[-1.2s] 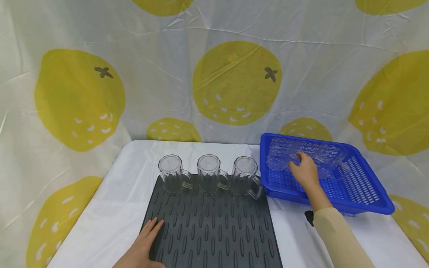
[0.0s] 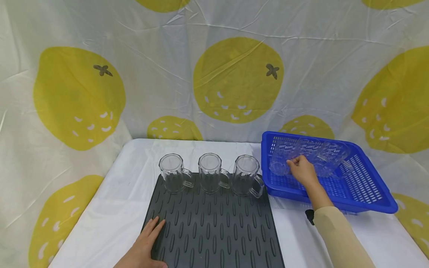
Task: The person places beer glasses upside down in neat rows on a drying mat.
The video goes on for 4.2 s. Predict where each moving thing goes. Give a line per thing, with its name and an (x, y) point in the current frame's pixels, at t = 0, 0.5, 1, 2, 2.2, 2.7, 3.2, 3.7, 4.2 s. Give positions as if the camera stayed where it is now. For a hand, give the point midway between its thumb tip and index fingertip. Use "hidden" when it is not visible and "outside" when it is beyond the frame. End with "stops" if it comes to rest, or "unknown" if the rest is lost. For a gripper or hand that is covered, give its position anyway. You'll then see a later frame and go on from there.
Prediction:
clear beer mug with handle: (282, 157) (284, 160) (288, 159) (293, 152) (292, 150) (284, 155) (272, 165) (249, 177) (232, 188)
right hand: (295, 162) (299, 157) (304, 155) (312, 153) (312, 153) (306, 161) (296, 173) (273, 187) (255, 196)

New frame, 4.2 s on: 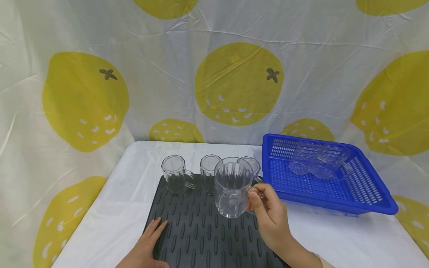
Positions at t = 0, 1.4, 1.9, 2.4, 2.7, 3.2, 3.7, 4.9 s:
clear beer mug with handle: (233, 188) (214, 198) (213, 199) (210, 203) (205, 206) (202, 214) (201, 221) (202, 227)
left hand: (172, 242) (173, 242) (194, 222) (212, 218) (210, 213) (205, 202) (206, 196) (207, 202)
right hand: (255, 195) (236, 203) (235, 205) (232, 212) (230, 215) (227, 228) (227, 238) (233, 221)

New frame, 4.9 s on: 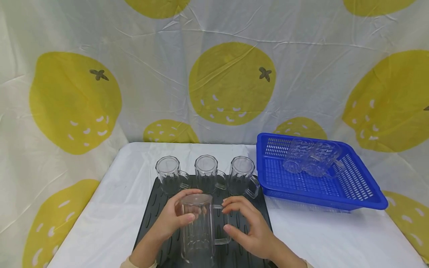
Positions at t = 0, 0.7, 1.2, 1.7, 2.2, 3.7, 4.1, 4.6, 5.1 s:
clear beer mug with handle: (198, 228) (199, 229) (193, 228) (185, 230) (172, 215) (164, 210) stops
left hand: (203, 203) (204, 218) (196, 220) (186, 214) (172, 208) (165, 203) (159, 207) (159, 213) (162, 225)
right hand: (229, 221) (224, 217) (217, 220) (206, 222) (192, 213) (180, 212) (183, 210) (192, 207) (207, 195)

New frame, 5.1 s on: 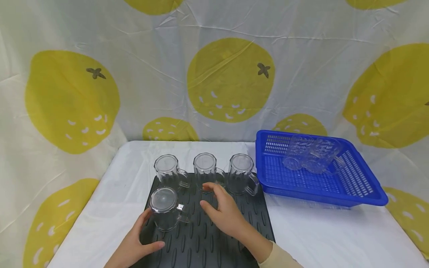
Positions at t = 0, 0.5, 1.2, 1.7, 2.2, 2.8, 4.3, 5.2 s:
left hand: (161, 224) (163, 232) (163, 235) stops
right hand: (206, 194) (248, 167) (304, 149) (324, 148) (325, 152) (321, 155) (314, 159) (321, 155)

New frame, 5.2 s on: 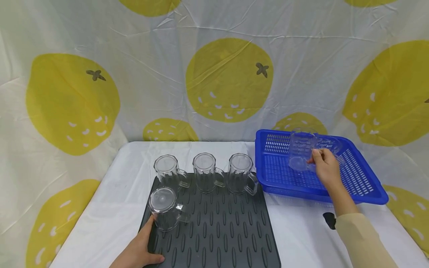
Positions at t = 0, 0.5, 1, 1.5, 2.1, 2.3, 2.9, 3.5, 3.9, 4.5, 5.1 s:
clear beer mug with handle: (302, 151) (299, 145) (289, 146) (274, 153) (255, 169) (249, 173) (236, 184) (226, 192) (225, 193) stops
right hand: (320, 154) (319, 151) (313, 154) (299, 164) (281, 179) (277, 184) (264, 195) (252, 201) (251, 201) (249, 202) (249, 207)

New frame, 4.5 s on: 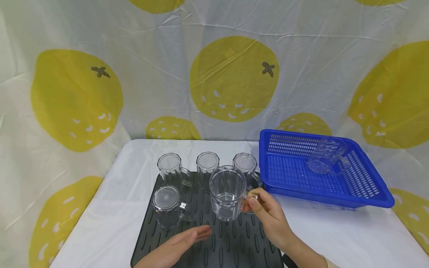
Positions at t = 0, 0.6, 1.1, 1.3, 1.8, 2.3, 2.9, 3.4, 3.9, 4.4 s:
clear beer mug with handle: (228, 193) (228, 196) (218, 216) (217, 219) (216, 222) (216, 224) (218, 227) (219, 226) (220, 222) (218, 214)
left hand: (207, 231) (223, 208) (223, 206) (223, 203) (224, 198) (224, 204) (225, 205) stops
right hand: (253, 202) (253, 207) (244, 226) (243, 233) (241, 240) (243, 243) (249, 213) (245, 210) (242, 212) (241, 210)

